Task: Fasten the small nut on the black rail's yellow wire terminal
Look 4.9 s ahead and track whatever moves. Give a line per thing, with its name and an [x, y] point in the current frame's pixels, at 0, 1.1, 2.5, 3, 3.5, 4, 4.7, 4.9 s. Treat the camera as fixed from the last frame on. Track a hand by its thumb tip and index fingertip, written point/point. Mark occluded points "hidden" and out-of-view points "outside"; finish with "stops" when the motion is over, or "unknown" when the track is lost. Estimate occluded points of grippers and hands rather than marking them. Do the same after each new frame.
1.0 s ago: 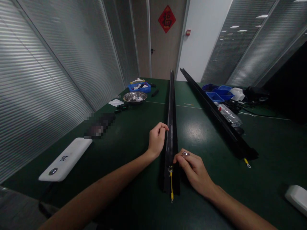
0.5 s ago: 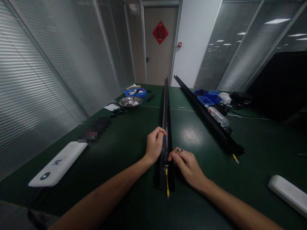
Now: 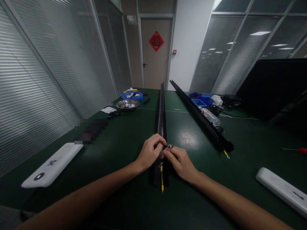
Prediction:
left hand: [118, 143]/[122, 147] [121, 162]/[117, 164] stops

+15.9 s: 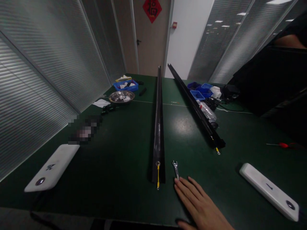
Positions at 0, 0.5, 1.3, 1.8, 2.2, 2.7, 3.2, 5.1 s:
silver open-end wrench: [177, 176] [173, 166] [166, 151] stops

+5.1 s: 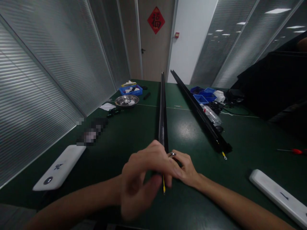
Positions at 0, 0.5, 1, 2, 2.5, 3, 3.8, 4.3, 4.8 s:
right hand: [126, 160]/[122, 163] [126, 159]/[122, 162] [126, 159]/[122, 164] [124, 166]/[119, 169] [127, 158]/[122, 160] [124, 159]/[120, 163] stops

